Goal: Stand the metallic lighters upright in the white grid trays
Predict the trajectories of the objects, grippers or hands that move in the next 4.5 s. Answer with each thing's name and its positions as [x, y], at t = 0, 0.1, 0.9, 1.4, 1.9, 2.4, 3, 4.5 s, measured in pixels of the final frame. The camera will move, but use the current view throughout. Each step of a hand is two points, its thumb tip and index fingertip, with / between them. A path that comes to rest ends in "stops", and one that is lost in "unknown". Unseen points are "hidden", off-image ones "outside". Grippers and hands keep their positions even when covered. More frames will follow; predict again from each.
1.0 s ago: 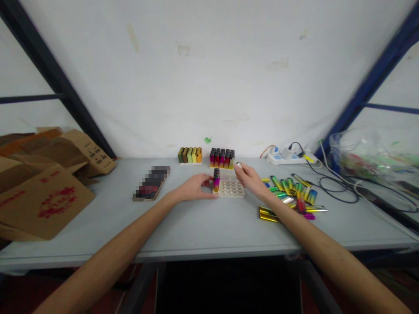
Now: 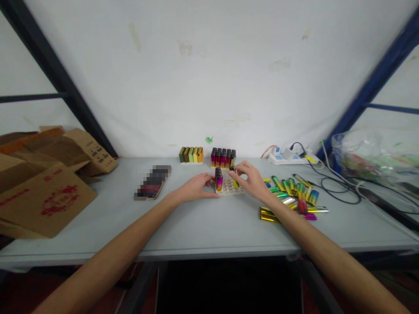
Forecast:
silver-gold lighter: [234, 180] [233, 180] [220, 186] stops
green-gold lighter: hidden hidden hidden [257, 181] [259, 181] [255, 167] [247, 168] [226, 180]
right hand: [230, 172]/[235, 176] [228, 174]/[234, 180] [219, 189]/[224, 191] [253, 175]/[254, 172] [254, 182]/[254, 181] [247, 164]/[248, 164] [245, 159]/[238, 163] [225, 178]/[229, 183]

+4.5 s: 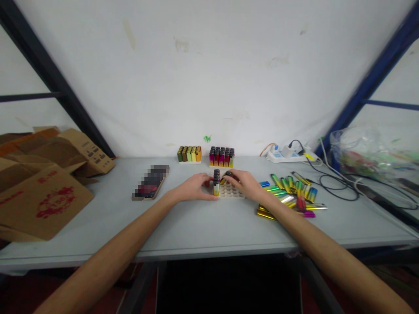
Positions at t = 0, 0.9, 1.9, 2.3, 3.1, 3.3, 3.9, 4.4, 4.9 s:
blue-gold lighter: hidden hidden [249, 168] [241, 173] [243, 170] [241, 170] [226, 176] [221, 176] [222, 177]
right hand: [224, 177]/[228, 181] [225, 178]/[225, 176] [245, 165]/[244, 167] [234, 168]/[238, 175] [235, 168]/[243, 177] [232, 167]/[236, 172] [225, 174]/[226, 177] [221, 179]/[225, 178] [271, 177]/[276, 174]

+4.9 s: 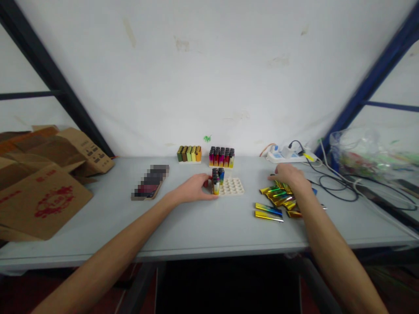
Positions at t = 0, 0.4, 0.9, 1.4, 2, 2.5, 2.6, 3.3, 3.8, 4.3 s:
green-gold lighter: [274, 178] [256, 169] [238, 174] [245, 170] [233, 173] [222, 179] stops
right hand: [270, 177]/[275, 174] [250, 168]/[251, 171] [234, 166]/[232, 172] [237, 167]/[246, 176] [228, 172]/[231, 175] [221, 179]/[226, 183] [219, 181]/[225, 184] [287, 166]/[292, 162] [289, 190]/[280, 184] [264, 210]/[262, 190]

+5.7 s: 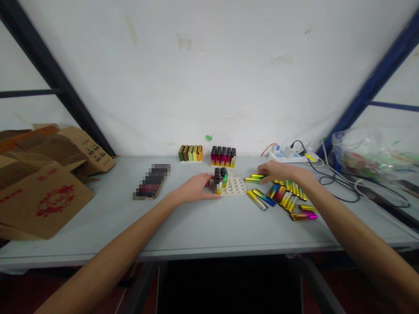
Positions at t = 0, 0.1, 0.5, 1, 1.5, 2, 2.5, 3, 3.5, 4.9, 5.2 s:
green-gold lighter: [259, 177] [259, 177] [253, 164] [241, 171] [242, 175] [240, 173] [227, 181] stops
green-gold lighter: [254, 181] [254, 181] [254, 181] [254, 181] [254, 181] [254, 181] [254, 181] [254, 181] [254, 181] [245, 170] [245, 167]
right hand: [261, 183]/[261, 179] [261, 183]/[263, 179] [248, 164]/[252, 166] [235, 168]/[239, 176] [239, 166]/[245, 181] [237, 163]/[232, 171] [226, 176]/[229, 179] [224, 182]/[229, 185] [246, 171]/[251, 174] [244, 165]/[243, 167] [241, 164]/[240, 170]

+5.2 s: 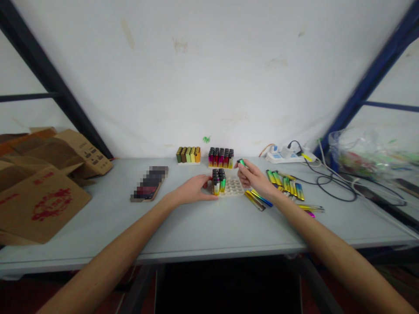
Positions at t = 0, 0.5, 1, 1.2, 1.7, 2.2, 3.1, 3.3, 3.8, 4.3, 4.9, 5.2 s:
green-gold lighter: [243, 167] [246, 172] [241, 172] [231, 181] [222, 187] stops
blue-gold lighter: [263, 198] [263, 198] [263, 198] [263, 198] [263, 198] [263, 198] [247, 170] [242, 172] [240, 172] [246, 172] [241, 170] [233, 176]
right hand: [238, 165]/[238, 171] [237, 170]/[246, 180] [233, 171]/[235, 174] [231, 175]/[233, 181] [222, 187]/[227, 188] [246, 187]/[252, 186] [243, 169]/[244, 170] [239, 171]/[242, 172] [235, 173]/[236, 174] [236, 170]/[247, 180] [235, 170]/[236, 174] [231, 174]/[236, 180]

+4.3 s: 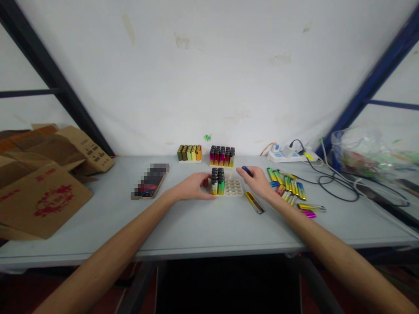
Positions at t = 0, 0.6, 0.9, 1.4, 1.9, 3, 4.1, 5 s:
blue-gold lighter: [247, 171] [242, 168] [234, 174] [229, 176] stops
silver-gold lighter: [254, 202] [254, 202] [254, 202] [254, 202] [254, 202] [245, 170] [242, 168] [241, 172]
right hand: [236, 168]/[248, 179] [236, 168]/[237, 173] [232, 172]/[237, 179] [228, 178]/[230, 180] [247, 194]/[254, 192] [239, 171]/[242, 170] [235, 169]/[243, 179] [235, 169]/[240, 175]

